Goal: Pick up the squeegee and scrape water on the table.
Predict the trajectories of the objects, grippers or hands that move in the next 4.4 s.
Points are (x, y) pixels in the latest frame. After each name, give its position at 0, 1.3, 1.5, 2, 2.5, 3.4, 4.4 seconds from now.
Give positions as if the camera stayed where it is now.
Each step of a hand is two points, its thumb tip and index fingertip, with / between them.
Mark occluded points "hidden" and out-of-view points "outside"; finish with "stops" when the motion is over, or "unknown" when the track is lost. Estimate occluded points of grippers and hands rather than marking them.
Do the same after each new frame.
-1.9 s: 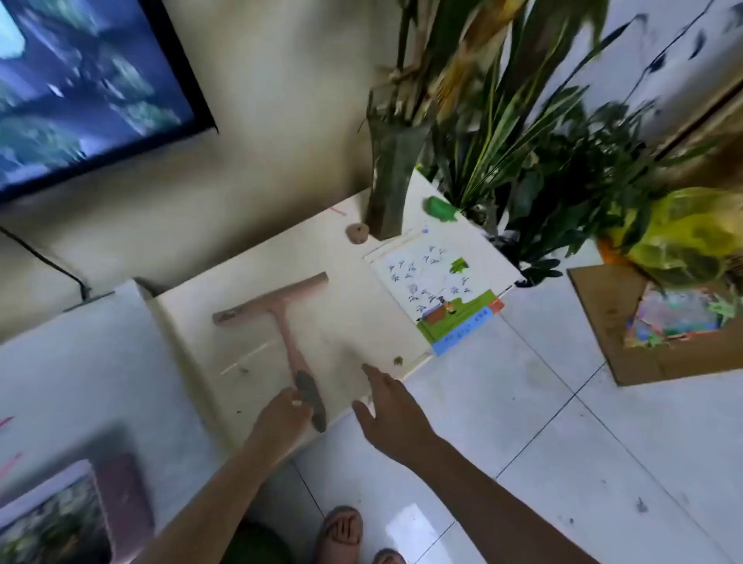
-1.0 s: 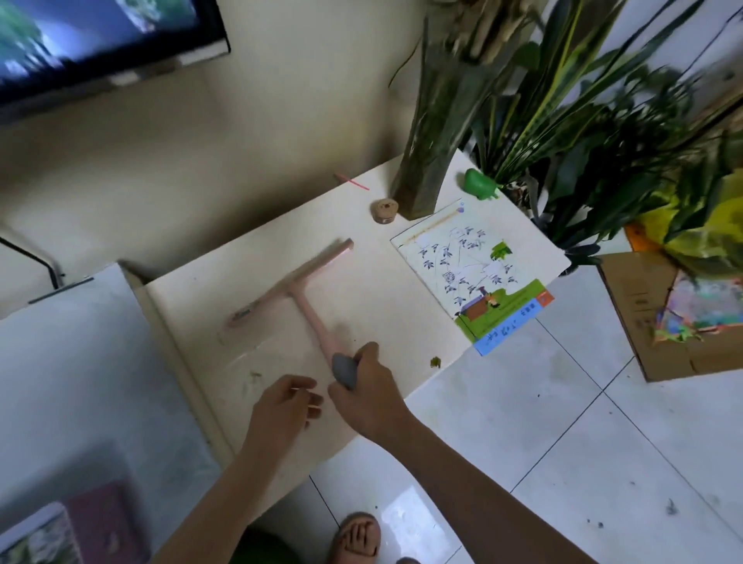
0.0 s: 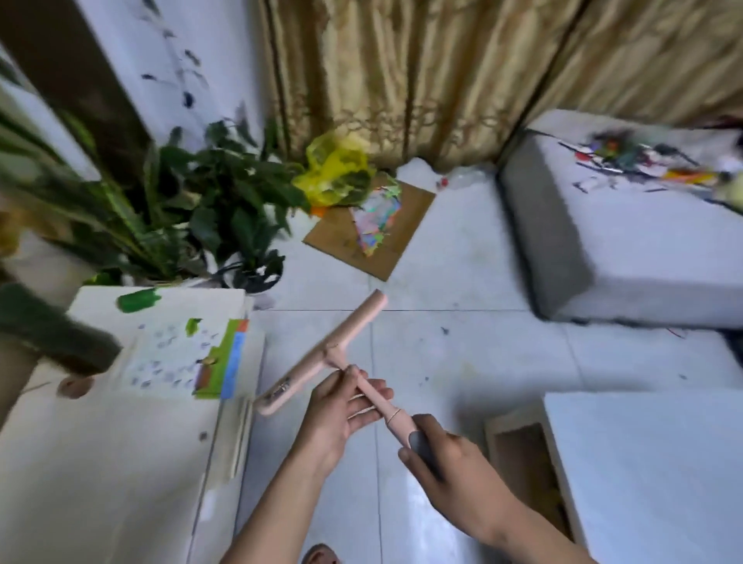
pink squeegee with gray grip: (353, 376) (662, 446) (643, 419) (702, 497) (654, 437) (716, 487) (661, 454)
left hand: (355, 369)/(366, 380) (590, 435)/(600, 438) (567, 404)/(561, 400) (557, 412)/(558, 393) (555, 401)/(557, 391) (572, 404)/(561, 395) (561, 414)/(559, 394)
right hand: (401, 444)/(411, 431) (696, 487)/(680, 466) (661, 454)/(650, 436) outside/(727, 515) (688, 483)/(673, 451) outside/(720, 478) (705, 495)/(669, 449)

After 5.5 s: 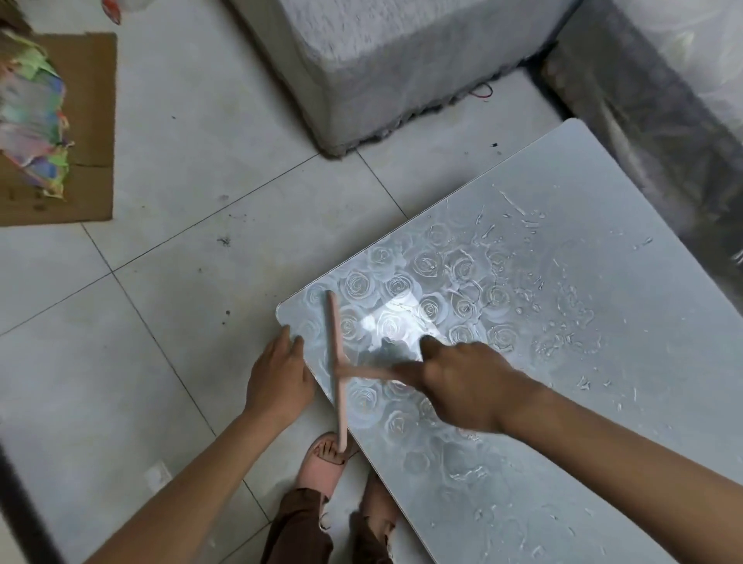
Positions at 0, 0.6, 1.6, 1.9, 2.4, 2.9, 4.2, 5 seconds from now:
pink squeegee with gray grip: (359, 372) (382, 366) (478, 328) (353, 315) (415, 290) (462, 260) (474, 233) (455, 271)
left hand: (301, 362)/(298, 331) (295, 379)/(297, 347) (309, 334)/(306, 330) (297, 328)/(294, 310) (309, 318)/(312, 290) (342, 273)/(346, 236) (382, 245)/(396, 221) (389, 257)/(402, 237)
right hand: (427, 373)/(380, 354) (452, 369)/(394, 352) (520, 334)/(483, 314) (407, 316)/(379, 305) (469, 292)/(438, 282) (511, 269)/(493, 259) (517, 254)/(494, 236) (498, 320)/(484, 292)

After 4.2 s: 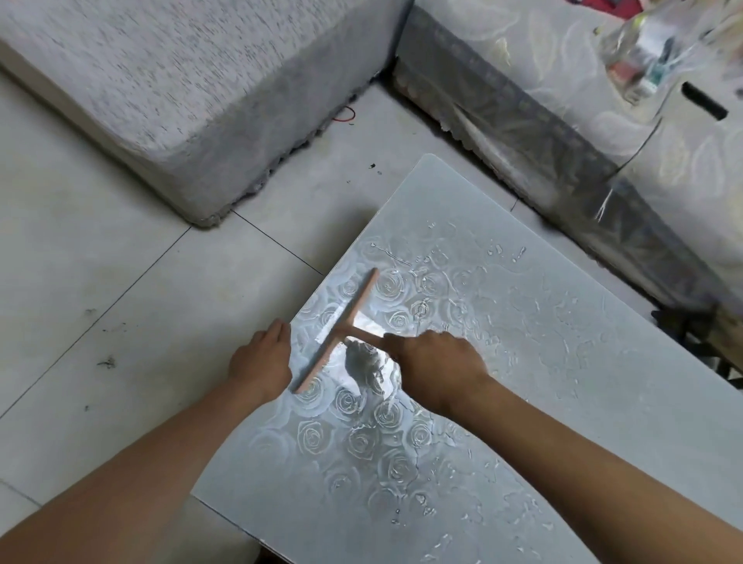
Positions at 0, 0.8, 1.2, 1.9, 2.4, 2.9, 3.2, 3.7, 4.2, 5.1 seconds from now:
pink squeegee with gray grip: (360, 335) (353, 381) (447, 419) (425, 402) (399, 334) (371, 333) (378, 282) (411, 271) (471, 269) (454, 206)
left hand: (276, 357)/(284, 319) (287, 370)/(296, 336) (350, 391)/(344, 367) (392, 390)/(403, 386) (354, 316)/(360, 327) (328, 325)/(335, 334) (308, 297)/(300, 272) (310, 313)/(305, 295) (329, 299)/(333, 280) (361, 275)/(368, 264)
right hand: (406, 348)/(381, 328) (409, 421)/(389, 390) (512, 481)/(493, 435) (499, 469)/(476, 429) (480, 396)/(460, 364) (447, 376)/(426, 349) (417, 308)/(406, 294) (451, 287)/(443, 281) (505, 276)/(507, 278) (484, 210)/(483, 210)

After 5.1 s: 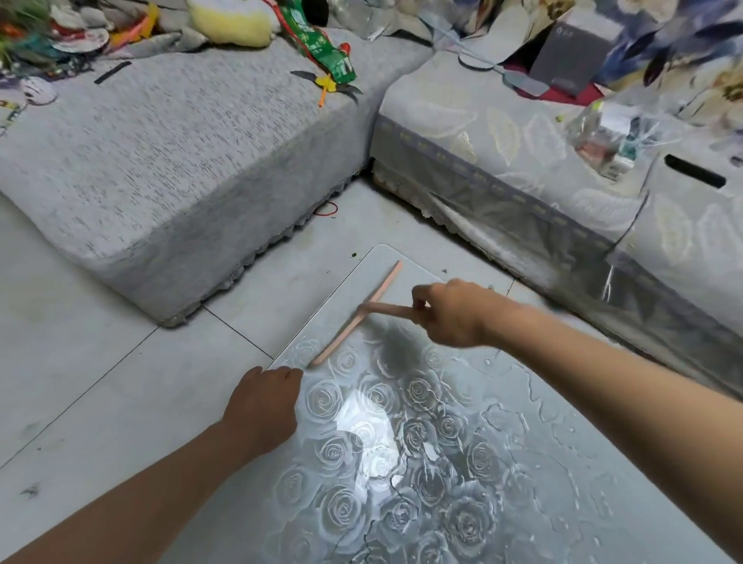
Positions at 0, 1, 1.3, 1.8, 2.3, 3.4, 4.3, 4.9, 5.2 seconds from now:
pink squeegee with gray grip: (381, 308) (494, 415) (409, 294) (425, 330) (423, 346) (352, 362) outside outside outside
left hand: (281, 393)/(297, 376) (281, 401)/(299, 364) (281, 408)/(298, 367) (277, 409)/(300, 366) (245, 411)/(277, 368) (192, 475)/(200, 436) outside/(113, 546) outside outside
right hand: (415, 312)/(418, 311) (530, 427)/(540, 435) (431, 300)/(426, 303) (459, 331)/(467, 332) (443, 339)/(463, 344) (386, 378)/(391, 381) outside outside outside

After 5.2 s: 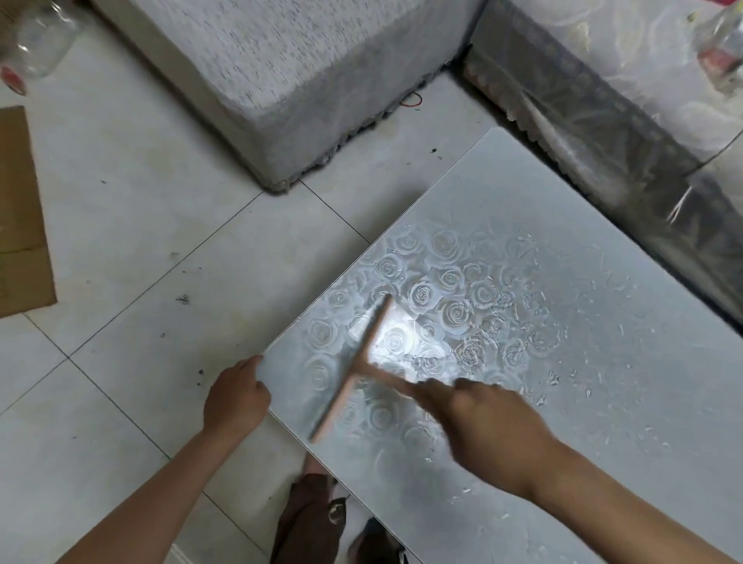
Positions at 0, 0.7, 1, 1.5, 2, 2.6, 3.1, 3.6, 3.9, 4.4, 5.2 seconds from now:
pink squeegee with gray grip: (375, 373) (311, 373) (295, 363) (328, 346) (420, 324) (513, 339) (544, 347) (542, 282) (588, 241) (627, 261) (646, 197)
left hand: (251, 380)/(256, 351) (234, 377)/(250, 357) (239, 379)/(251, 357) (272, 380)/(261, 347) (327, 364)/(327, 325) (355, 351)/(359, 316) (379, 331)/(392, 302) (411, 301)/(424, 277) (439, 285)/(451, 263) (471, 258)/(483, 235) (487, 258)/(492, 246)
right hand: (442, 403)/(403, 361) (380, 408)/(339, 361) (361, 399)/(328, 363) (389, 371)/(353, 338) (481, 355)/(439, 306) (557, 366)/(535, 342) (583, 373)/(569, 360) (573, 320)/(556, 310) (621, 275)/(591, 251) (656, 291)/(627, 270) (667, 224)/(644, 217)

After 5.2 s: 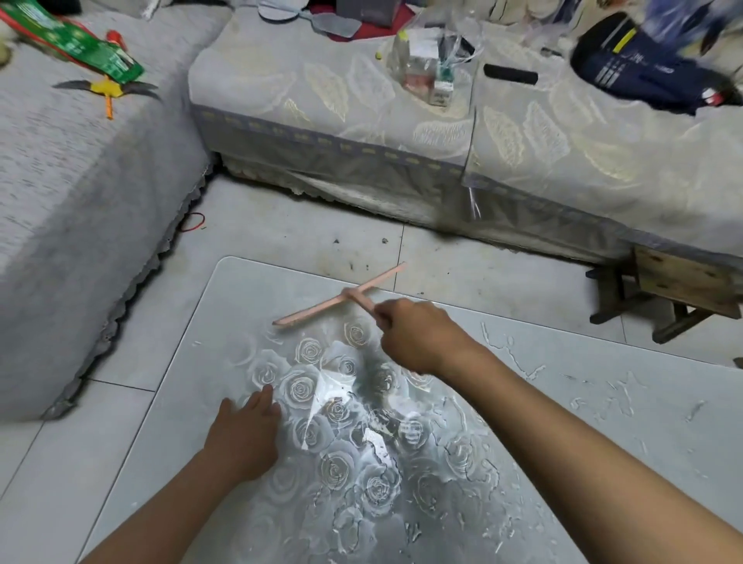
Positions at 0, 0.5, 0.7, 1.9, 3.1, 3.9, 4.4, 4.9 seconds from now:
pink squeegee with gray grip: (362, 301) (404, 417) (379, 336) (189, 409) outside outside outside outside
left hand: (264, 432)/(278, 398) (262, 432)/(277, 396) (262, 433)/(277, 395) (92, 536)/(87, 489) outside outside outside outside
right hand: (393, 327)/(378, 317) (438, 453)/(409, 415) (410, 369)/(393, 354) (219, 408)/(213, 409) (103, 555)/(88, 547) outside outside outside

